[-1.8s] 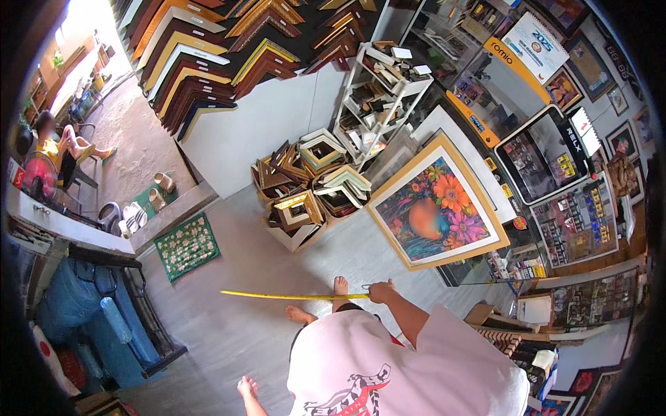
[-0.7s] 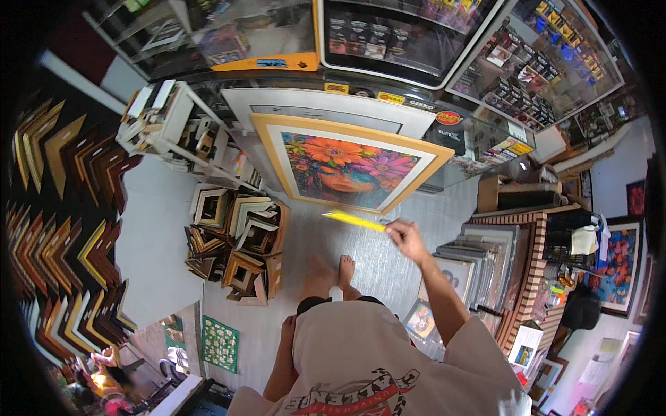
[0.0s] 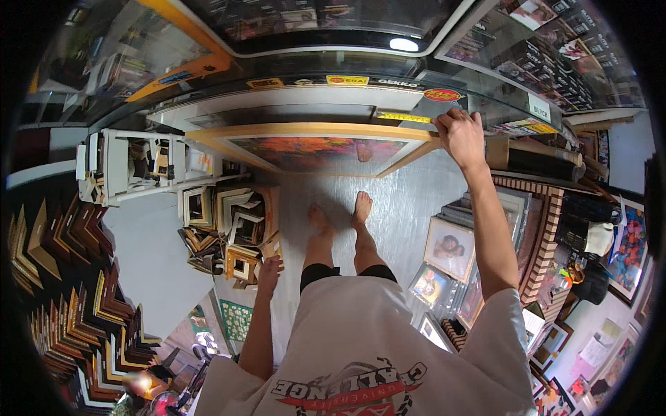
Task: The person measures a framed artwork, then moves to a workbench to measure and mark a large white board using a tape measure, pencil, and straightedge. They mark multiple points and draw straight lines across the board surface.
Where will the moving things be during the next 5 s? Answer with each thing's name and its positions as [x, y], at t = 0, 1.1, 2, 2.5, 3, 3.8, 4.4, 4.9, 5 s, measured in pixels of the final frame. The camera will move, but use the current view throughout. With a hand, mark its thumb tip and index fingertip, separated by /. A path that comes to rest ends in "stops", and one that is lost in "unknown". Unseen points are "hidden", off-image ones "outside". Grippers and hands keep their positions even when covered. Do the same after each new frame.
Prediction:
yellow and black tape measure: [441, 121] [435, 126] [340, 136] [337, 146] [331, 140] [457, 203] hidden hidden hidden
wood-framed floral portrait painting: [315, 149] [315, 149] [310, 179] [316, 196] [316, 199] [322, 161] [314, 141] stops
left hand: [277, 259]/[280, 258] [307, 224]/[302, 211] [333, 189]/[324, 180] [326, 220]/[321, 206] [323, 218]/[317, 204] [322, 161]/[314, 149] [323, 195]/[313, 180] [308, 356]/[312, 355] [305, 368]/[310, 367]
right hand: [436, 122]/[441, 124] [430, 126]/[433, 127] [341, 116]/[339, 125] [338, 123]/[336, 130] [330, 111]/[324, 125] [425, 218]/[439, 199] [434, 260]/[442, 262] [372, 243]/[380, 226] [354, 250]/[365, 235]

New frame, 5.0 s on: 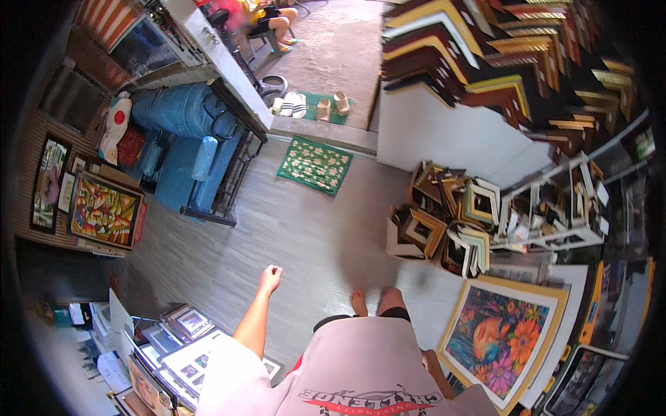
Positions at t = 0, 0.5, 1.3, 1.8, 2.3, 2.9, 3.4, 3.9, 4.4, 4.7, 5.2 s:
yellow and black tape measure: hidden [365, 190] [308, 81] [317, 30] [328, 30] [345, 18] [348, 17] [350, 12] outside outside outside
left hand: [283, 268]/[280, 271] [274, 201]/[283, 207] [308, 77]/[313, 85] [317, 40]/[324, 46] [323, 32]/[335, 40] [341, 20]/[347, 29] [345, 15]/[350, 22] [348, 12]/[352, 20] [347, 0]/[350, 5] outside outside
right hand: [413, 347]/[419, 354] [367, 173]/[363, 183] [312, 82]/[314, 83] [346, 18]/[349, 25] [345, 25]/[351, 36] [367, 28]/[366, 37] [359, 12]/[359, 27] [363, 9]/[360, 15] outside outside/[359, 3] outside

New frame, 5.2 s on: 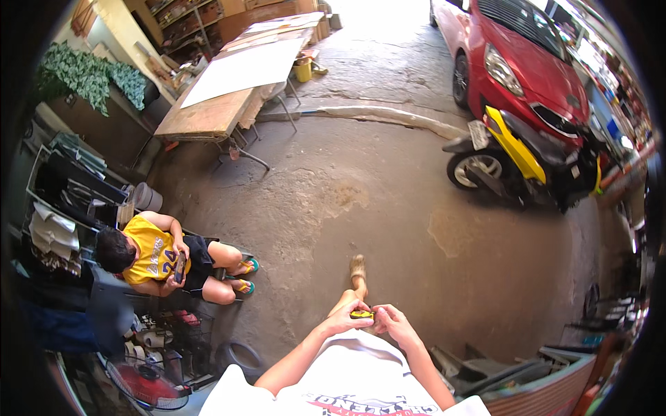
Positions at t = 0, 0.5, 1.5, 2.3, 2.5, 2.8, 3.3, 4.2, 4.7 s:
yellow and black tape measure: [361, 314] [360, 160] [360, 50] [332, 19] [325, 20] [321, 16] [313, 16] [307, 15] [307, 15]
left hand: [371, 321]/[369, 312] [374, 178]/[372, 176] [367, 59]/[366, 63] [339, 25]/[337, 31] [330, 24]/[329, 30] [320, 22]/[321, 29] [290, 38]/[293, 41] [306, 35]/[310, 37] [299, 30]/[302, 33]
right hand: [380, 308]/[372, 311] [429, 146]/[420, 155] [381, 46]/[378, 55] [345, 15]/[344, 21] [332, 17]/[331, 19] [324, 23]/[322, 22] [314, 18]/[317, 19] [290, 32]/[285, 30] [298, 25]/[296, 24]

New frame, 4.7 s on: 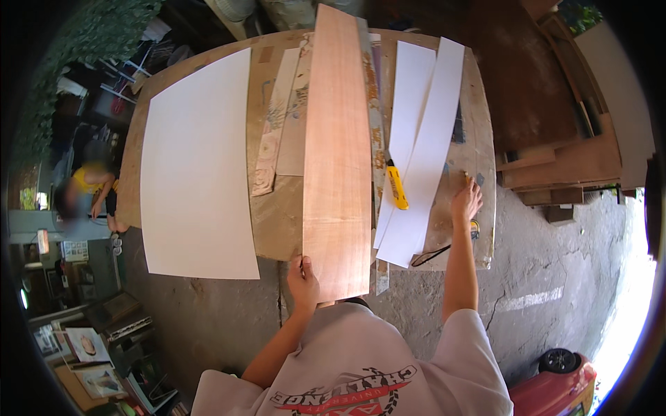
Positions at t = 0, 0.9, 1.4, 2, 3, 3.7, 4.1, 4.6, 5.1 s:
large white board: [198, 172] [198, 172] [196, 184] [189, 184] [64, 131] [49, 144] [188, 178] [214, 169] [198, 171]
long plywood strip: [337, 161] [294, 163] [304, 163] [315, 157] [260, 144] [231, 43] stops
left hand: [306, 257]/[307, 261] [235, 277]/[231, 278] [209, 271]/[213, 266] [200, 277]/[192, 268] unknown
right hand: [463, 189]/[471, 178] [353, 262]/[353, 263] [346, 251]/[350, 259] [349, 234]/[355, 245] [257, 224]/[265, 230] [254, 213]/[259, 220] [258, 214]/[251, 226] [271, 221]/[281, 231] [255, 230]/[261, 237]

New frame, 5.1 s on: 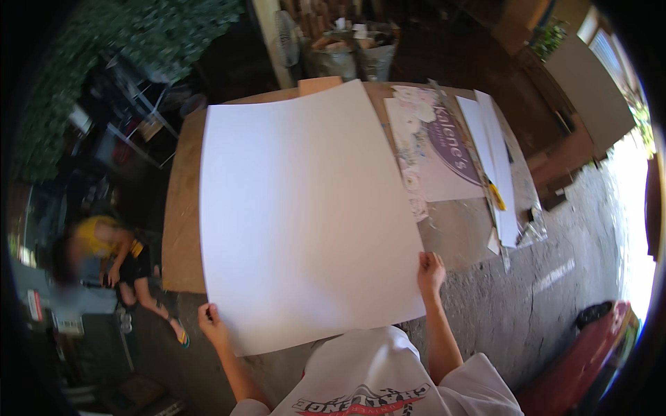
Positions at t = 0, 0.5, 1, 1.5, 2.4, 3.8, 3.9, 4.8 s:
yellow and black tape measure: [533, 214] [533, 214] [533, 214] [531, 214] [369, 282] [298, 268] stops
large white board: [304, 216] [309, 199] [297, 203] [297, 208] [323, 245] stops
orange pencil: hidden hidden hidden hidden [382, 292] [427, 264] [418, 258] [402, 263]
left hand: [212, 303]/[213, 305] [207, 263]/[206, 267] [253, 330]/[254, 335] [288, 316]/[288, 319] [364, 314]/[342, 293] [313, 268]/[281, 263] [313, 267]/[281, 262] [315, 269]/[290, 263]
right hand: [421, 253]/[424, 258] [448, 247]/[451, 249] [527, 223]/[539, 231] [523, 213]/[534, 214] [366, 294]/[374, 268] [423, 251]/[418, 249] [415, 252]/[408, 252] [395, 258]/[394, 254]

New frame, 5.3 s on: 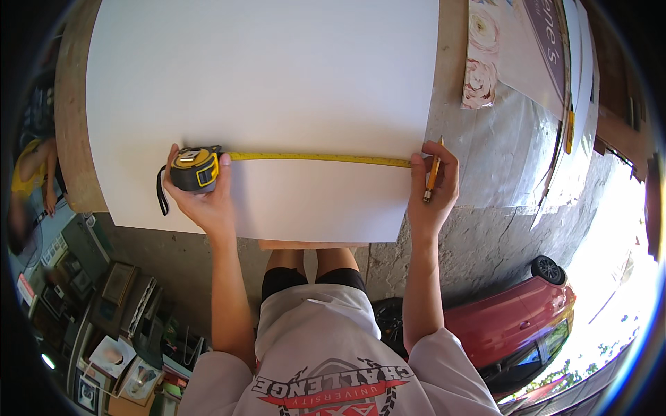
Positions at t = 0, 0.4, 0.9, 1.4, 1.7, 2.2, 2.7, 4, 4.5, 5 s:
yellow and black tape measure: [196, 168] [234, 166] [241, 169] [241, 170] [242, 171] [243, 170] [244, 170] outside outside outside
orange pencil: [433, 173] [427, 175] [389, 195] [389, 198] [389, 198] [390, 199] [391, 199] [474, 171] outside outside
left hand: [225, 156]/[179, 153] [264, 158]/[210, 148] [272, 160]/[217, 150] stops
right hand: [418, 159]/[426, 149] [415, 161]/[427, 149] [376, 182]/[377, 177] [375, 183]/[370, 181] [373, 184]/[370, 182] [375, 184]/[370, 181] [378, 185]/[373, 182] [467, 154]/[472, 136] outside outside

